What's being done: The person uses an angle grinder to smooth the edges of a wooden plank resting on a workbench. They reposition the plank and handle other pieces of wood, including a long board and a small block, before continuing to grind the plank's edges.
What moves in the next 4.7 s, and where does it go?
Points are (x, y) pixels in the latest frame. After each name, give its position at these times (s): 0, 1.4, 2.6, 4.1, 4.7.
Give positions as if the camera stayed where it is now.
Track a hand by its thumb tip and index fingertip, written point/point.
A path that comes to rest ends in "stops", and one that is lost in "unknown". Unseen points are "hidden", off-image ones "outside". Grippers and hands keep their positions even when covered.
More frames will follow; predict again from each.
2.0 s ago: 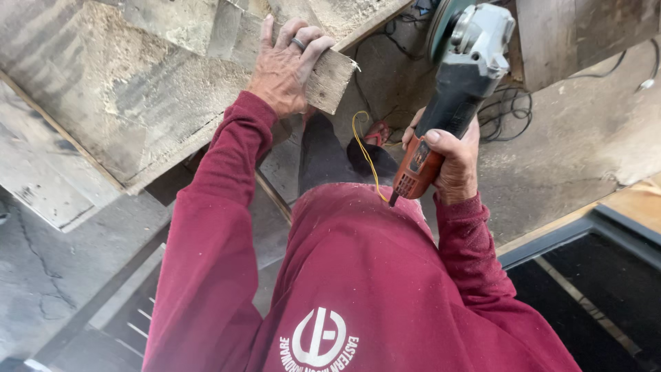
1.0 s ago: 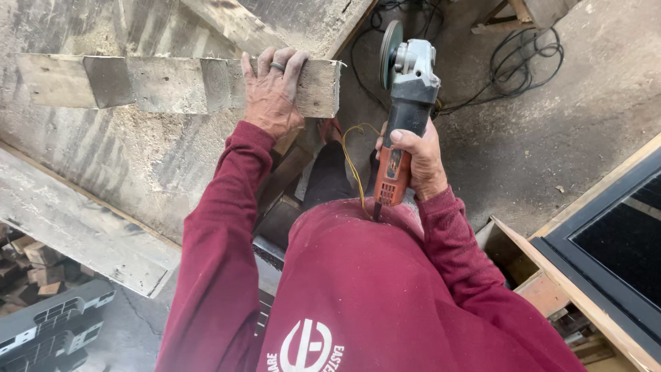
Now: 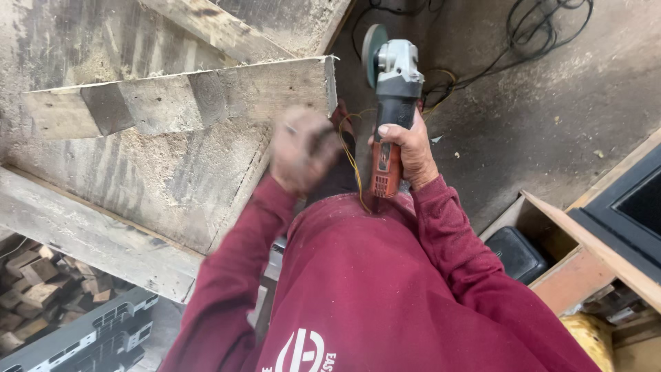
orange and grey angle grinder: (395, 112) (375, 108) (374, 136) (380, 118) (380, 114)
left hand: (342, 140)/(331, 122) (301, 41)/(298, 58) (300, 39)/(294, 59) (301, 35)/(296, 59) (297, 37)/(290, 60)
right hand: (386, 127)/(387, 105) (372, 123)/(369, 111) (371, 156)/(368, 128) (379, 131)/(368, 114) (380, 128)/(371, 119)

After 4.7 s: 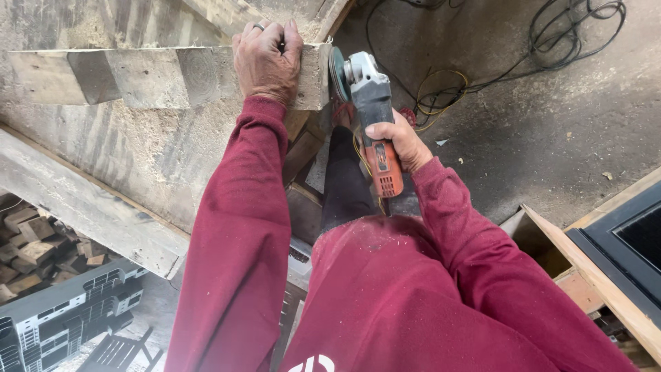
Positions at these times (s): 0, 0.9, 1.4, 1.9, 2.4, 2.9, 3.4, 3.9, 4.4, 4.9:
orange and grey angle grinder: (374, 114) (371, 110) (368, 130) (366, 150) (367, 139) (370, 130) (367, 142) (365, 146) (363, 154) (367, 132)
right hand: (371, 128)/(366, 118) (367, 121)/(363, 106) (365, 154)/(362, 130) (360, 174)/(358, 146) (360, 161)/(361, 133) (362, 151)/(364, 120) (361, 167)/(361, 134) (357, 161)/(359, 140) (355, 173)/(355, 151) (360, 146)/(360, 126)

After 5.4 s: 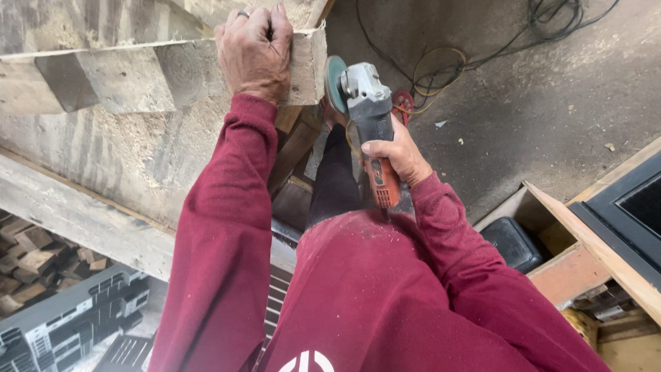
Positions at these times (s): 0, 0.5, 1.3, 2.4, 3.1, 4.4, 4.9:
orange and grey angle grinder: (372, 124) (368, 117) (367, 143) (375, 101) (375, 111) (371, 114) (369, 110)
right hand: (370, 148)/(366, 119) (364, 138)/(363, 116) (361, 166)/(359, 141) (372, 122)/(366, 103) (373, 131)/(365, 110) (369, 141)/(362, 113) (365, 138)/(362, 107)

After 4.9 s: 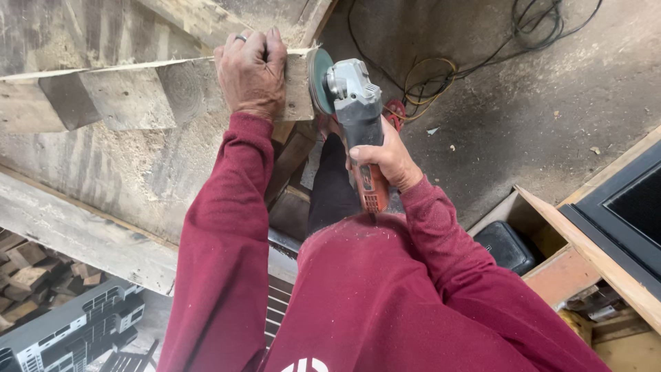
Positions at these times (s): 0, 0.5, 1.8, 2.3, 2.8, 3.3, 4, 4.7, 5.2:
orange and grey angle grinder: (362, 126) (363, 117) (366, 134) (368, 130) (361, 149) (372, 154) (364, 136) (359, 105) (361, 135)
right hand: (358, 153)/(355, 123) (361, 147)/(358, 115) (361, 156)/(359, 130) (361, 147)/(360, 126) (355, 168)/(353, 146) (367, 175)/(366, 149) (358, 156)/(357, 134) (351, 125)/(351, 101) (354, 161)/(354, 127)

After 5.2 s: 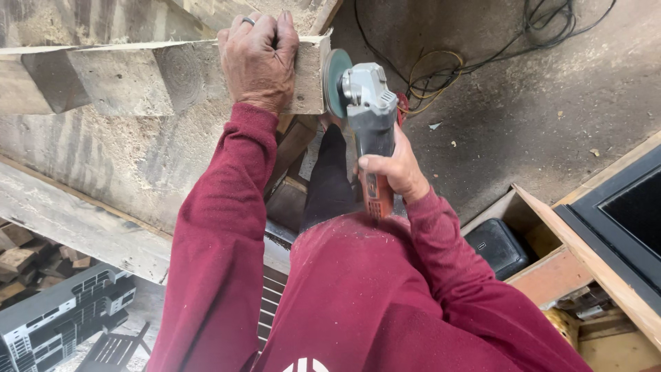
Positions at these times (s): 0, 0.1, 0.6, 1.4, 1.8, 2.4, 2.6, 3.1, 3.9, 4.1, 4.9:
orange and grey angle grinder: (372, 132) (371, 136) (378, 135) (290, 143) (227, 150) (218, 154) (224, 152) (275, 143) (437, 156) (433, 151) (372, 152)
notched wooden plank: (143, 80) (140, 78) (142, 83) (128, 80) (143, 80) (109, 76) (102, 79) (107, 92) (154, 79) (148, 82) (154, 78)
left hand: (288, 15)/(278, 45) (290, 13)/(278, 43) (286, 14)/(275, 43) (211, 112)/(145, 53) (165, 98)/(134, 31) (95, 71)/(66, 75) (113, 90)/(70, 80) (196, 183)/(230, 148) (311, 123)/(311, 37) (300, 126)/(297, 43) (300, 35)/(294, 57)
right hand: (364, 160)/(364, 123) (360, 165)/(363, 128) (370, 156)/(371, 126) (278, 186)/(284, 140) (218, 193)/(229, 157) (210, 196)/(225, 160) (216, 193)/(232, 155) (266, 177)/(274, 146) (421, 180)/(422, 155) (416, 178)/(415, 152) (364, 175)/(363, 149)

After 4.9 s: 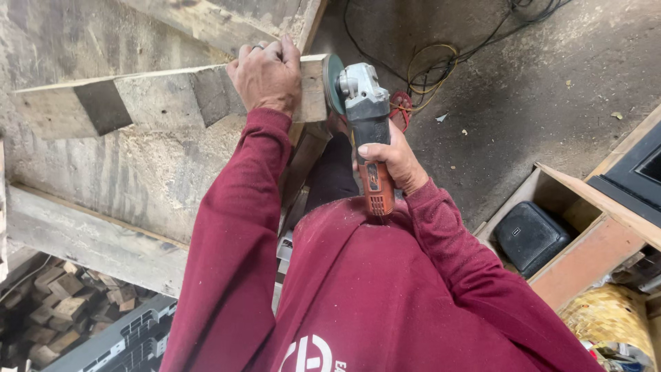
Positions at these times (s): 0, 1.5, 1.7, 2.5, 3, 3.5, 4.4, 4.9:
orange and grey angle grinder: (369, 126) (373, 113) (377, 116) (375, 112) (374, 121) (378, 129) (370, 156) (369, 157)
right hand: (363, 147)/(361, 128) (369, 131)/(366, 115) (373, 132)/(369, 112) (373, 131)/(370, 119) (371, 138)/(366, 124) (373, 150)/(369, 126) (367, 178)/(358, 151) (364, 176)/(360, 151)

